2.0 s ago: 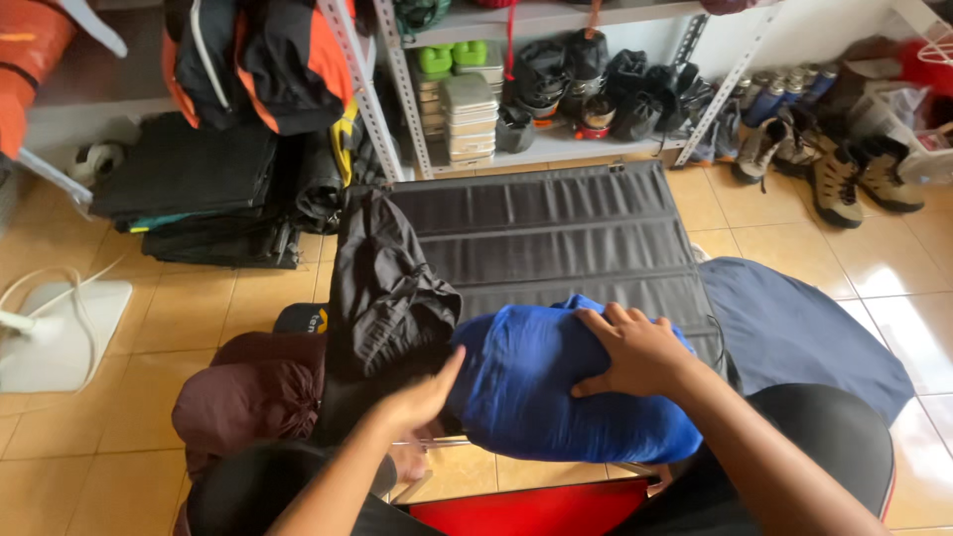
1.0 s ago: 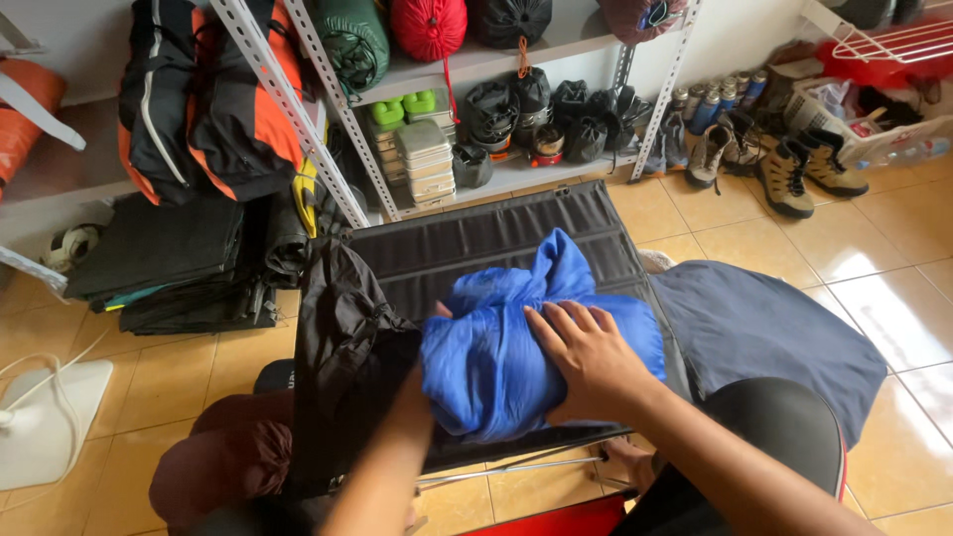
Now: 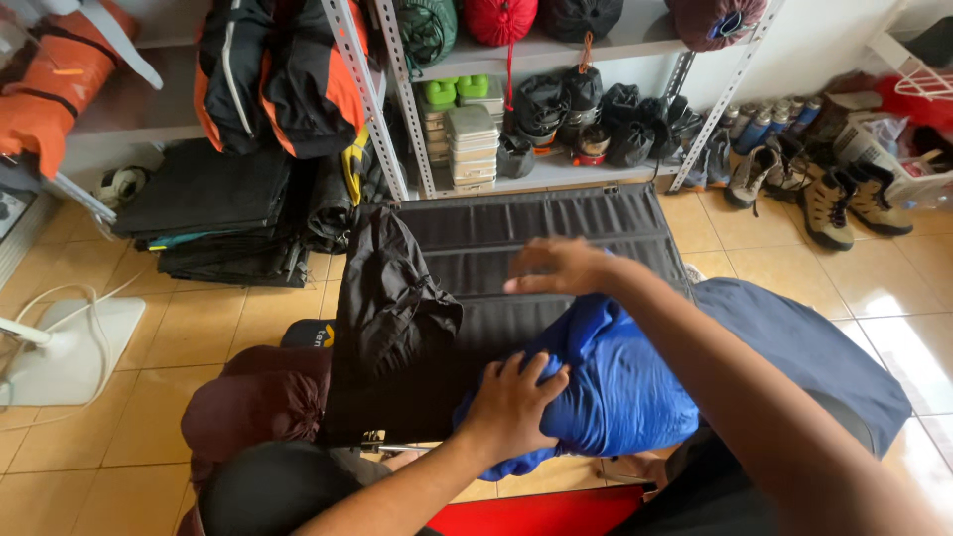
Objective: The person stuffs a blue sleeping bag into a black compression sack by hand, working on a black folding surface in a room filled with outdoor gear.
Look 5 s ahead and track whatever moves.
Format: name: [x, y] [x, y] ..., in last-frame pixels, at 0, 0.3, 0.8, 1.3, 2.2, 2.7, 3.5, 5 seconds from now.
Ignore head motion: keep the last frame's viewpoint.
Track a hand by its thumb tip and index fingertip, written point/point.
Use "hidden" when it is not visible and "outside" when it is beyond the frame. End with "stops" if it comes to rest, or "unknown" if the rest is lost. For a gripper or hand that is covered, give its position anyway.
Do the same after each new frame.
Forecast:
blue sleeping bag: [596, 390] [598, 385] [603, 398] [579, 390] [506, 334] [500, 338] [496, 358] [466, 364]
black compression sack: [396, 298] [396, 298] [396, 298] [401, 289] [389, 272] [387, 277] [385, 273] [410, 254]
left hand: [554, 441]/[567, 371] [550, 423]/[549, 378] [550, 422]/[562, 379] [410, 350]/[396, 317] [385, 316]/[400, 297] [397, 310]/[404, 316] [394, 305]/[398, 309] [381, 316]/[386, 308]
right hand: [511, 290]/[511, 279] [541, 380]/[523, 338] [581, 449]/[530, 341] [580, 425]/[543, 339] [507, 385]/[456, 330] [513, 398]/[459, 338] [495, 389]/[487, 321] [453, 324]/[468, 267]

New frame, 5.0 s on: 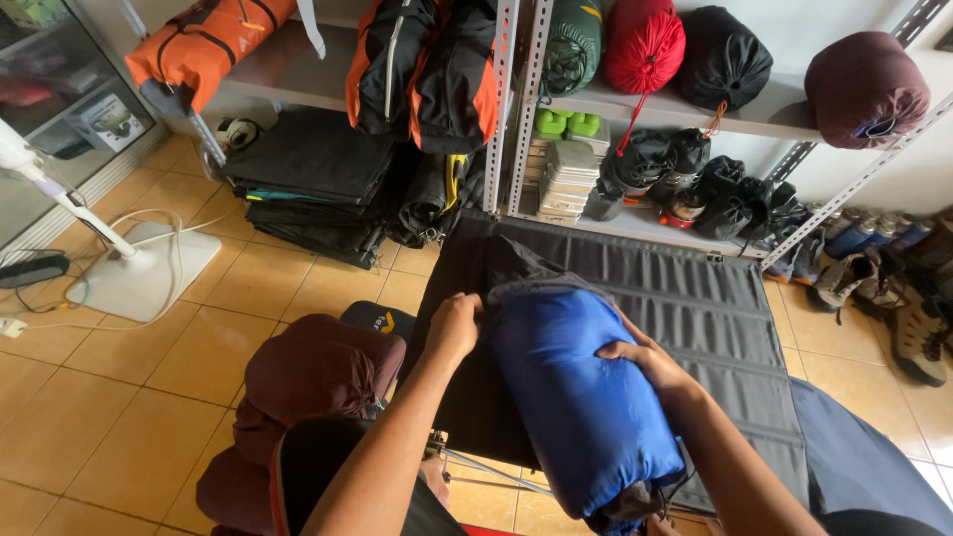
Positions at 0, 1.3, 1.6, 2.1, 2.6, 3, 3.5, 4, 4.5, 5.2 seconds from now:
blue sleeping bag: [581, 399] [613, 393] [621, 373] [631, 368] [606, 397] [611, 402] [615, 389] [617, 380] [622, 387] [624, 397]
black compression sack: [518, 271] [510, 280] [497, 283] [487, 292] [534, 272] [519, 275] [515, 286] [523, 281] [519, 288] [543, 279]
left hand: [475, 324]/[482, 317] [522, 334]/[517, 326] [517, 333]/[506, 316] [542, 342]/[566, 326] [504, 322]/[518, 308] [502, 334]/[508, 320] [522, 349]/[525, 354] [518, 337]/[523, 323] [525, 344]/[526, 334] [530, 347]/[533, 334]
right hand: [586, 356]/[597, 301] [612, 368]/[627, 321] [578, 394]/[554, 328] [579, 393]/[584, 341] [611, 352]/[623, 281] [635, 353]/[639, 297] [626, 354]/[644, 288] [582, 362]/[586, 305] [551, 376]/[569, 306] [578, 336]/[594, 300]

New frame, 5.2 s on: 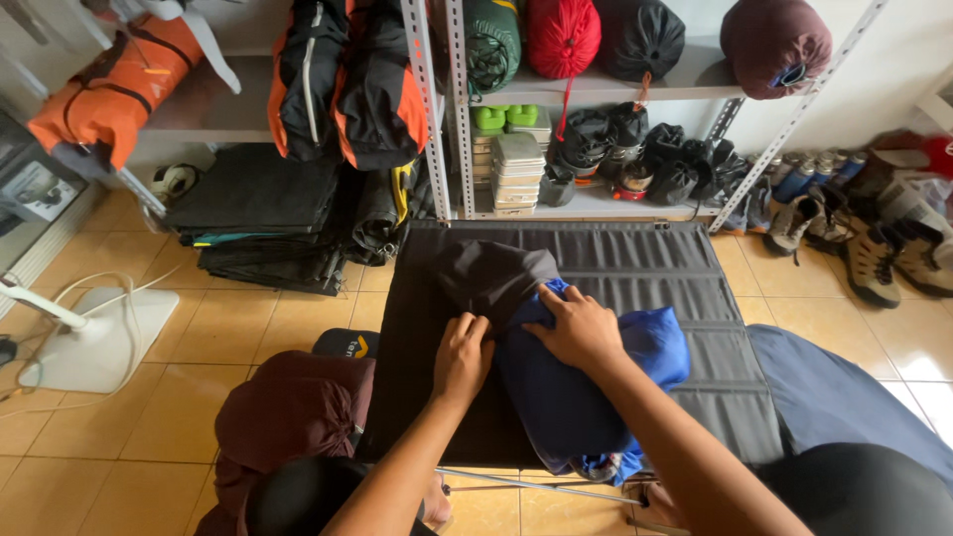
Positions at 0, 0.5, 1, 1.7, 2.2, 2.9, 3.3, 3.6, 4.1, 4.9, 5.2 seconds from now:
blue sleeping bag: [584, 380] [579, 386] [571, 388] [566, 382] [564, 376] [569, 389] [604, 345] [597, 352] [599, 374] [582, 382] [590, 385]
black compression sack: [488, 277] [498, 281] [495, 279] [492, 279] [511, 259] [494, 279] [493, 277] [473, 293] [466, 317] [434, 332] [437, 328]
left hand: [489, 347]/[487, 334] [488, 330]/[490, 313] [477, 317]/[472, 318] [476, 349]/[470, 337] [491, 299]/[496, 285] [487, 349]/[483, 340] [520, 355]/[510, 356] [518, 367]/[512, 370] [513, 387]/[501, 401] [487, 329]/[474, 335] [518, 339]/[510, 341]
right hand: [529, 328]/[540, 289] [553, 321]/[568, 284] [551, 317]/[562, 288] [556, 308]/[569, 290] [561, 309]/[574, 278] [546, 310]/[553, 285] [541, 320]/[526, 294] [525, 333]/[523, 327] [517, 387]/[523, 321] [521, 421]/[499, 392] [518, 419]/[503, 396]

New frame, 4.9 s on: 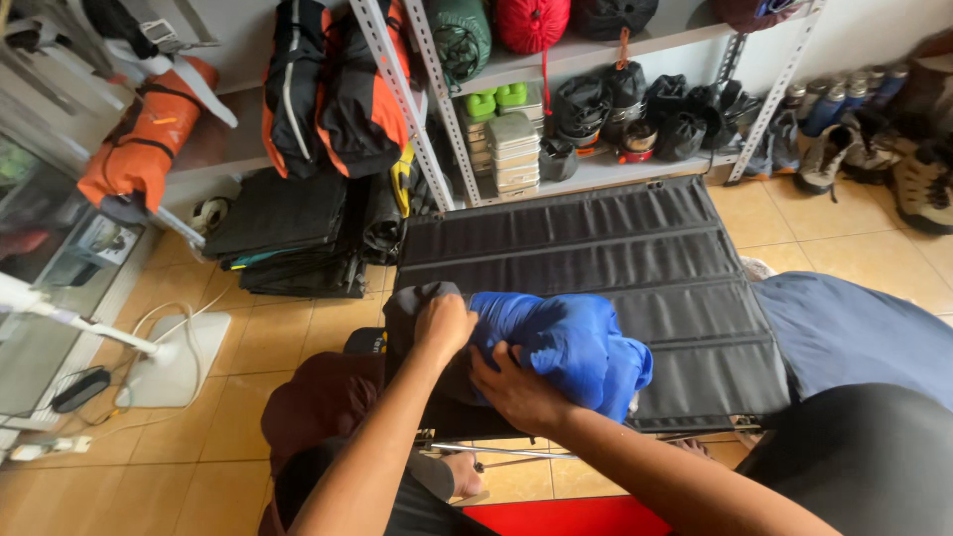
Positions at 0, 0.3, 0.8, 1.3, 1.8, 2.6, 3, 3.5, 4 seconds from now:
blue sleeping bag: [560, 351] [568, 353] [555, 369] [565, 382] [558, 327] [557, 328] [558, 332] stops
black compression sack: [420, 320] [419, 317] [421, 325] [420, 325] [444, 307] [455, 317] [445, 317] [451, 321] [450, 313]
left hand: [469, 312]/[460, 319] [497, 318]/[492, 320] [488, 336]/[478, 328] [504, 351]/[492, 347] [486, 346]/[488, 353] [490, 278]/[480, 283] [479, 268]/[481, 270] [487, 278]/[471, 275] [500, 311]/[484, 313]
right hand: [503, 393]/[481, 369] [500, 392]/[486, 372] [538, 364]/[549, 265] [575, 373]/[587, 328] [620, 385]/[600, 320] [615, 395]/[595, 334] [614, 398]/[592, 340] [615, 401]/[590, 343] [622, 405]/[596, 344]

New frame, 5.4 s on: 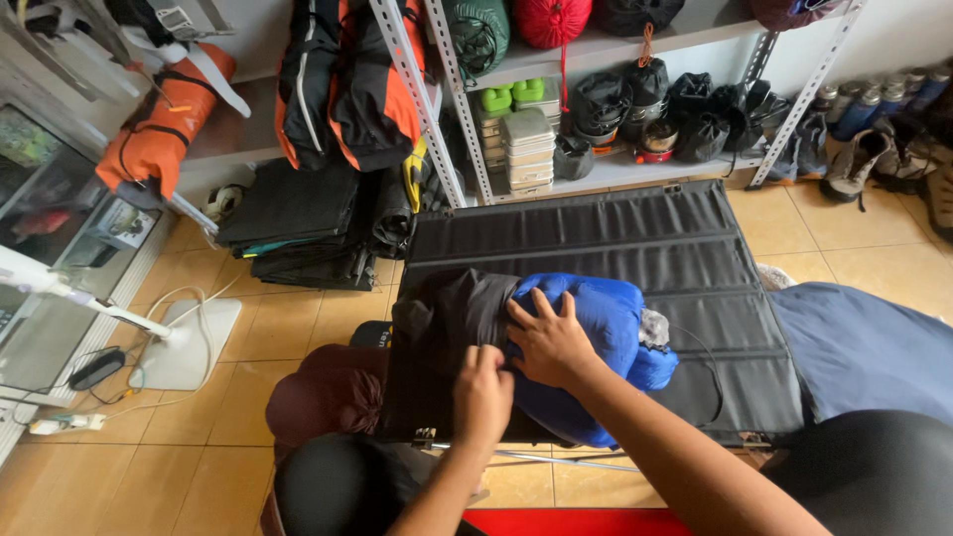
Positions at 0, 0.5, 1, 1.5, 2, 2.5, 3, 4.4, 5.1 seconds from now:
blue sleeping bag: [588, 351] [583, 355] [568, 325] [588, 344] [596, 360] [612, 365] [588, 399] [644, 314] [641, 339]
black compression sack: [456, 316] [457, 318] [459, 297] [463, 296] [466, 291] [479, 301] [480, 299] [520, 277] [514, 296]
left hand: [499, 375]/[501, 366] [534, 414]/[498, 369] [529, 370]/[524, 366] [519, 308]/[508, 307] [516, 311]/[504, 302] [545, 338]/[545, 337] [518, 354]/[523, 342] [562, 348]/[552, 334] [563, 360]/[554, 364]
right hand: [513, 360]/[512, 330] [589, 308]/[593, 279] [583, 353]/[571, 269] [589, 390]/[579, 305] [555, 379]/[563, 278] [549, 385]/[551, 340] [570, 384]/[566, 305] [594, 333]/[577, 304] [579, 334]/[582, 325]

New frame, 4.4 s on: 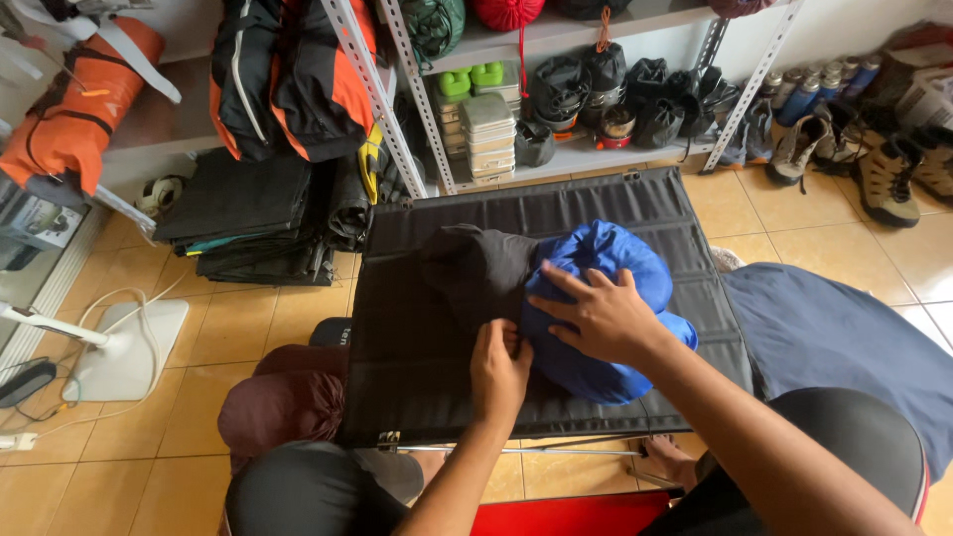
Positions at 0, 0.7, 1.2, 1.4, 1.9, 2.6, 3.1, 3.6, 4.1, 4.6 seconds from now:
blue sleeping bag: [603, 310] [601, 334] [606, 365] [610, 370] [599, 365] [606, 375] [603, 372] [604, 360] [604, 352] [602, 375]
black compression sack: [479, 274] [474, 294] [495, 276] [493, 282] [471, 286] [494, 283] [495, 287] [496, 285] [499, 273] [502, 280]
left hand: [524, 344]/[514, 331] [526, 357]/[516, 362] [535, 322]/[527, 314] [523, 322]/[526, 313] [530, 299]/[523, 294] [555, 312]/[550, 314] [521, 348]/[510, 350] [522, 361]/[518, 355] [528, 362]/[523, 349] [519, 364]/[512, 358]
right hand: [555, 330]/[537, 302] [540, 333]/[543, 322] [590, 424]/[551, 330] [594, 397]/[560, 344] [569, 382]/[542, 351] [563, 385]/[550, 365] [534, 408]/[531, 342] [537, 362]/[540, 333] [545, 322]/[549, 305] [564, 405]/[575, 332]

